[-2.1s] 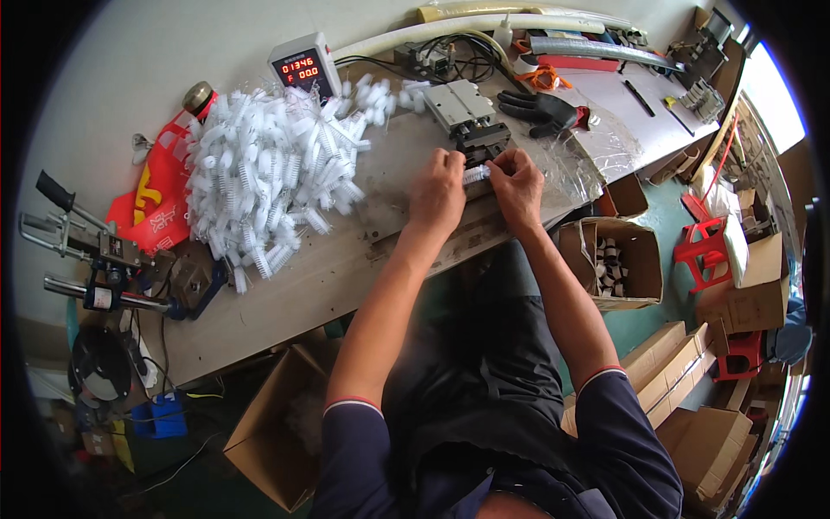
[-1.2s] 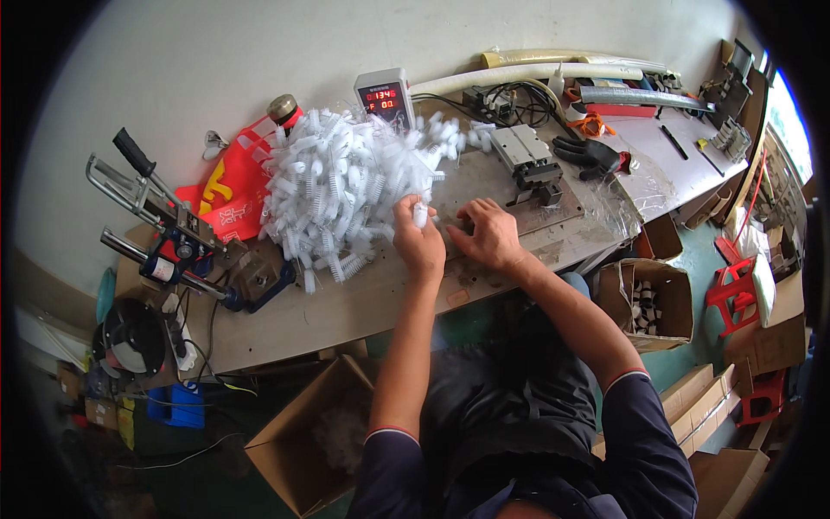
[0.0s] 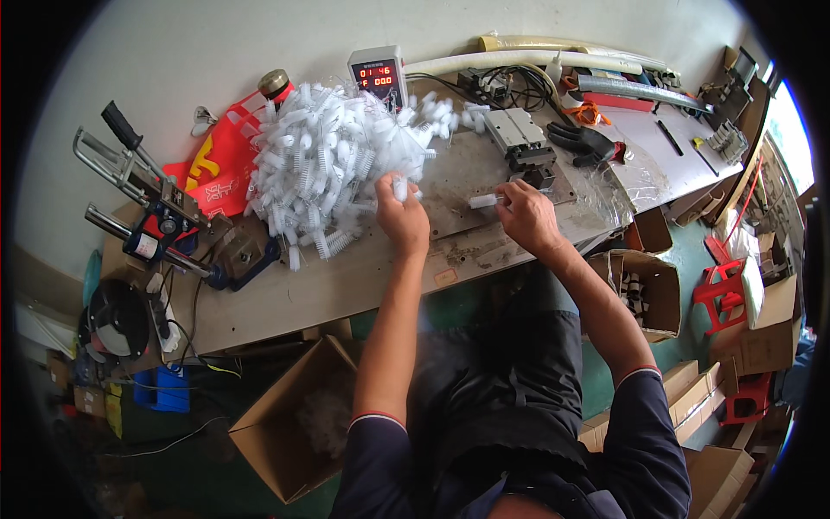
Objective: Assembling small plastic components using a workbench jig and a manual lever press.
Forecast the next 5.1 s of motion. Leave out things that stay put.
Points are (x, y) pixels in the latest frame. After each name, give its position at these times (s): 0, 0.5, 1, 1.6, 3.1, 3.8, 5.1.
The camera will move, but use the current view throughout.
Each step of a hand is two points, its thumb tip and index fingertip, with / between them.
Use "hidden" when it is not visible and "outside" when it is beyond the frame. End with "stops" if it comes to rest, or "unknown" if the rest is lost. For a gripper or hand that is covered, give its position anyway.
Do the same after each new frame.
bunch of small white brushes: (401, 189) (410, 185) (414, 188) (416, 190) (474, 175) (381, 195) (392, 195)
small white wire-stem brush: (482, 201) (519, 192) (533, 182) (532, 180) hidden hidden hidden
left hand: (402, 181)/(398, 175) (408, 183)/(404, 176) (413, 185)/(411, 177) (412, 186)/(410, 177) (467, 195)/(467, 183) (398, 189)/(395, 184) (399, 189)/(396, 182)
right hand: (499, 206)/(501, 198) (529, 205)/(532, 206) (540, 196)/(543, 200) (537, 192)/(541, 197) (533, 186)/(538, 193) (460, 196)/(466, 195) (457, 189)/(459, 179)

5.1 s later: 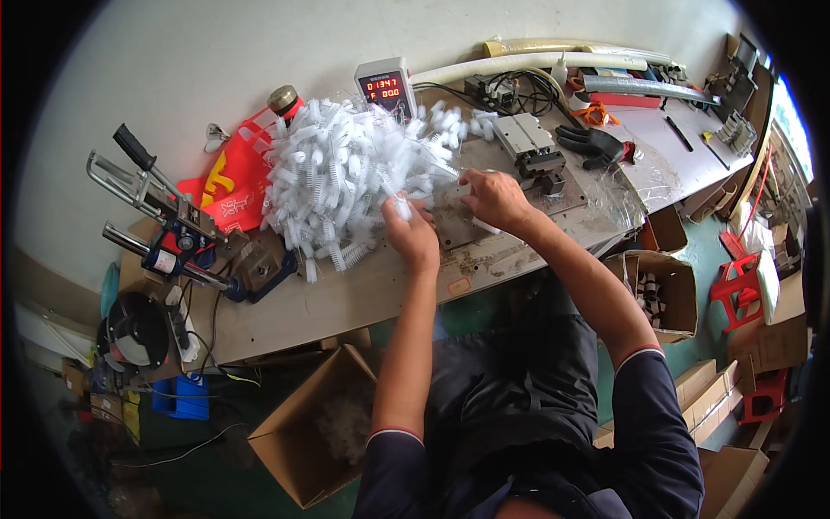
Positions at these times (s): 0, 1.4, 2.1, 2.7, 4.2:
bunch of small white brushes: (402, 206) (420, 202) (500, 251) (506, 214) (467, 164)
small white wire-stem brush: (486, 224) (518, 280) hidden hidden (541, 185)
left hand: (408, 200)/(406, 194) (421, 205)/(419, 196) (505, 268)/(509, 262) (510, 234)/(515, 233) (466, 186)/(464, 170)
right hand: (466, 198)/(468, 188) (511, 232)/(519, 232) (516, 232)/(520, 227) (534, 248)/(537, 239) (547, 195)/(553, 206)

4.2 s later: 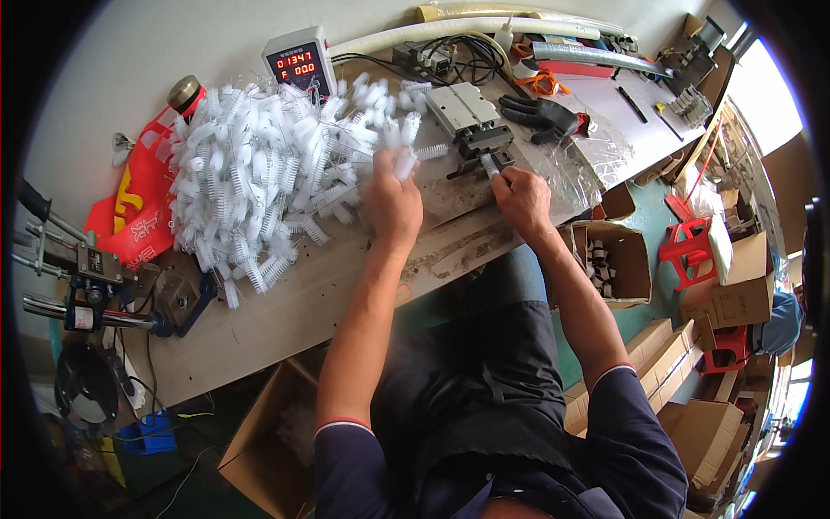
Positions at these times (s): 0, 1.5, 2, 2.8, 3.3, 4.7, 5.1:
bunch of small white brushes: (402, 145) (428, 124) (426, 127) (448, 177) (396, 155) (483, 166) (487, 163)
left hand: (401, 171)/(398, 153) (409, 145)/(407, 138) (411, 145)/(408, 139) (471, 198)/(469, 199) (411, 164)/(411, 158) (454, 184)/(462, 172) (462, 178)/(462, 174)
right hand: (497, 176)/(503, 187) (488, 172)/(493, 183) (485, 173)/(490, 185) (479, 192)/(474, 200) (496, 187)/(499, 190) (489, 173)/(493, 180) (492, 173)/(496, 175)

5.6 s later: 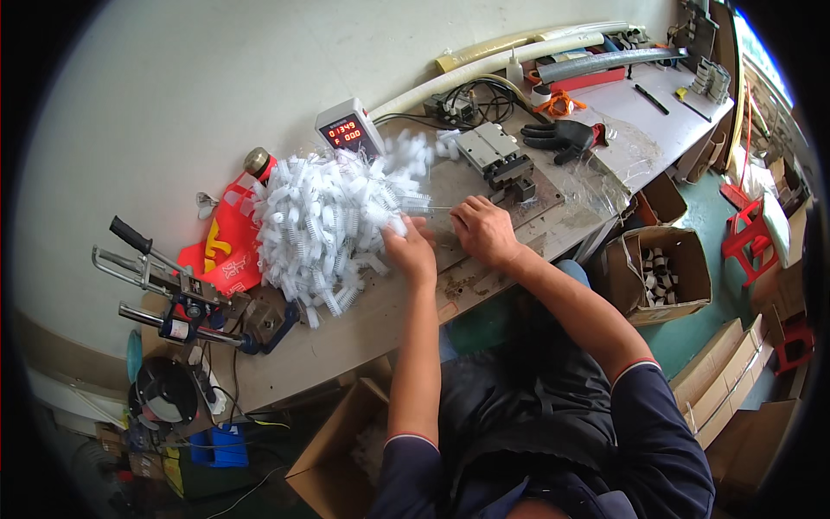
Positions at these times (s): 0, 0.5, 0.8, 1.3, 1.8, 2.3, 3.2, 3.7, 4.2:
bunch of small white brushes: (393, 221) (389, 220) (407, 213) (406, 213) (417, 210) (421, 212) (418, 213) (427, 215) (496, 198)
small white wire-stem brush: hidden (437, 214) (492, 211) (519, 200) (508, 205) (519, 196) hidden hidden hidden
left hand: (406, 215)/(408, 216) (404, 214)/(407, 216) (417, 213)/(416, 213) (418, 214)/(417, 208) (430, 213)/(431, 209) (431, 211)/(433, 209) (426, 215)/(423, 210) (426, 224)/(427, 212) (481, 219)/(479, 205)
right hand: (457, 219)/(460, 217) (459, 223)/(463, 222) (508, 227)/(514, 230) (532, 214)/(537, 217) (519, 223)/(523, 226) (527, 211)/(533, 215) (526, 201)/(530, 206) (521, 200)/(526, 204) (518, 200)/(524, 205)

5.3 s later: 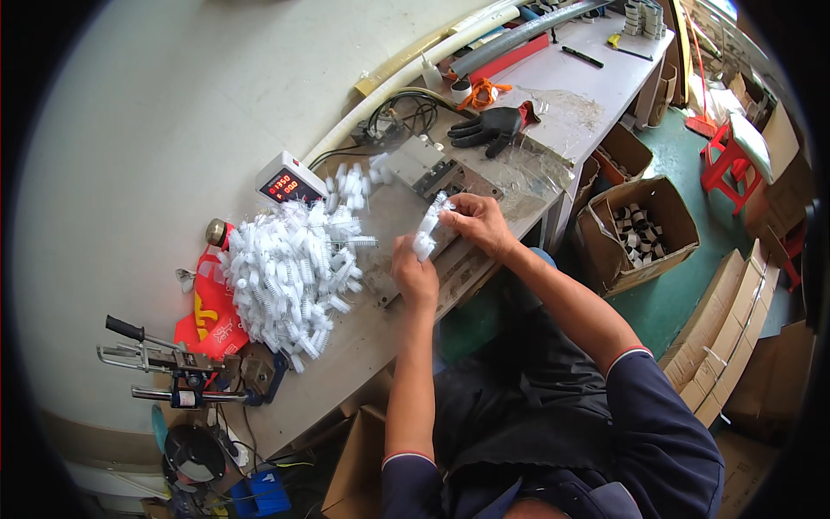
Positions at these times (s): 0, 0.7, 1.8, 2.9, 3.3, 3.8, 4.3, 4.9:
bunch of small white brushes: (425, 236) (383, 253) (351, 441) hidden hidden hidden hidden hidden
small white wire-stem brush: (441, 205) (457, 205) (462, 195) (348, 379) (256, 378) (253, 361) stops
press lever with black grip: (124, 328) (124, 328) hidden hidden hidden hidden hidden (206, 294)
left hand: (418, 248)/(419, 232) (398, 258)/(402, 249) (361, 442)/(365, 433) (350, 391)/(352, 378) (265, 385)/(261, 375) (259, 367)/(260, 363) stops
right hand: (441, 214)/(444, 217) (462, 202)/(461, 207) (469, 187)/(469, 192) (349, 376)/(345, 369) (282, 351)/(273, 342) (171, 321)/(168, 310) (120, 335)/(114, 327) (203, 295)/(212, 280)

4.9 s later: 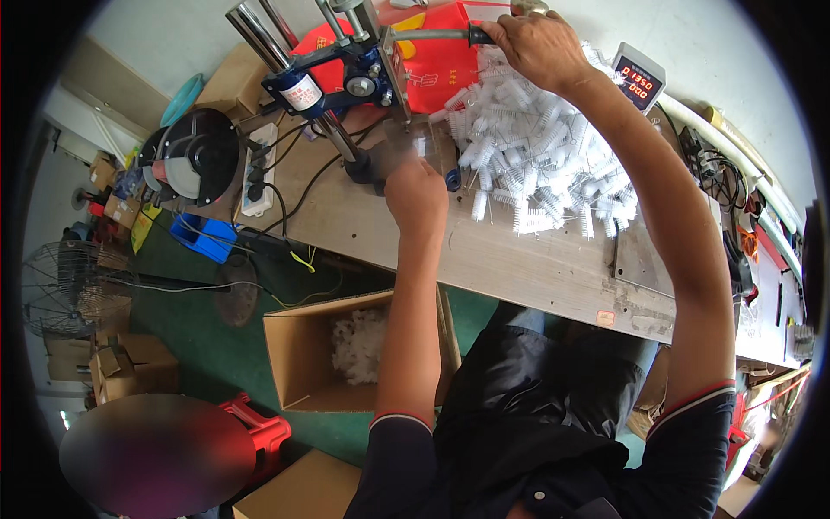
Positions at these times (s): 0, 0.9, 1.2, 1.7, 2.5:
small white wire-stem brush: (420, 147) (406, 170) (391, 185) (391, 184) (370, 187)
press lever with black grip: (482, 35) (487, 93) (473, 123) (468, 134) (474, 116)
left hand: (425, 160)/(417, 153) (404, 180)/(405, 170) (388, 191)/(389, 183) (388, 190)/(391, 187) (368, 203)/(371, 201)
right hand: (490, 33)/(506, 35) (488, 97)/(518, 111) (461, 145)/(500, 142) (452, 151)/(486, 148) (463, 135)/(488, 144)

